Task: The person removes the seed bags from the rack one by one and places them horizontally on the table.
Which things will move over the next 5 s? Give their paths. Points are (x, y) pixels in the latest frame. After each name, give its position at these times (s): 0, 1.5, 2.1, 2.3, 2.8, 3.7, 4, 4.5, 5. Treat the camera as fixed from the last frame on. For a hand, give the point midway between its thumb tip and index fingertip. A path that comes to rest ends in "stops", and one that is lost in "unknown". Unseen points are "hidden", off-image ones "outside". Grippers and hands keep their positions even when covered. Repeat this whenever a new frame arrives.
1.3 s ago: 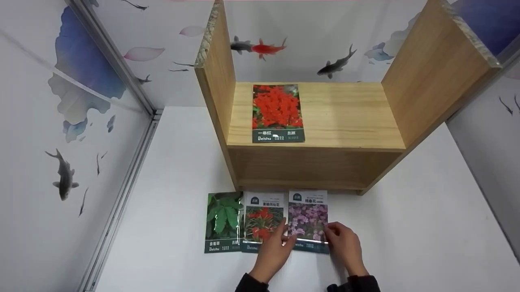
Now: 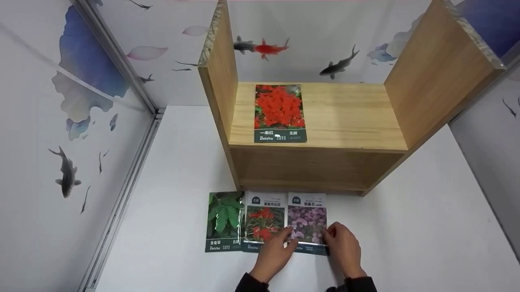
red salvia seed packet: (280, 114) (280, 114) (280, 114) (280, 114) (280, 114) (284, 113) (285, 113) (288, 116) (292, 125)
left hand: (299, 232) (256, 191) (254, 170) (254, 164) (253, 149) (270, 133) (270, 133) (274, 136) (276, 144)
right hand: (329, 233) (349, 193) (358, 167) (351, 158) (334, 144) (308, 133) (309, 134) (312, 138) (318, 147)

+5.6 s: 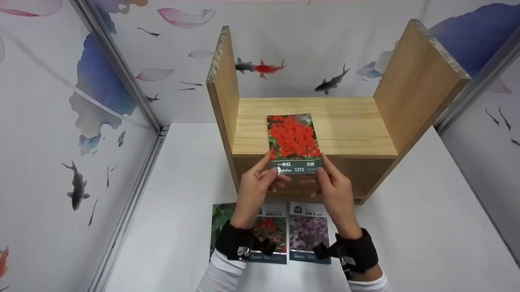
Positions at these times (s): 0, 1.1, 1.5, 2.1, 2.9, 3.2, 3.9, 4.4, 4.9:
red salvia seed packet: (294, 144) (302, 163) (306, 171) (312, 182) (324, 194) (333, 199) (341, 205) (346, 214) (348, 225)
left hand: (278, 159) (282, 181) (284, 188) (287, 200) (294, 209) (304, 212) (316, 218) (323, 229) (330, 241)
right hand: (323, 161) (332, 180) (336, 188) (345, 197) (359, 208) (367, 214) (372, 222) (373, 230) (372, 242)

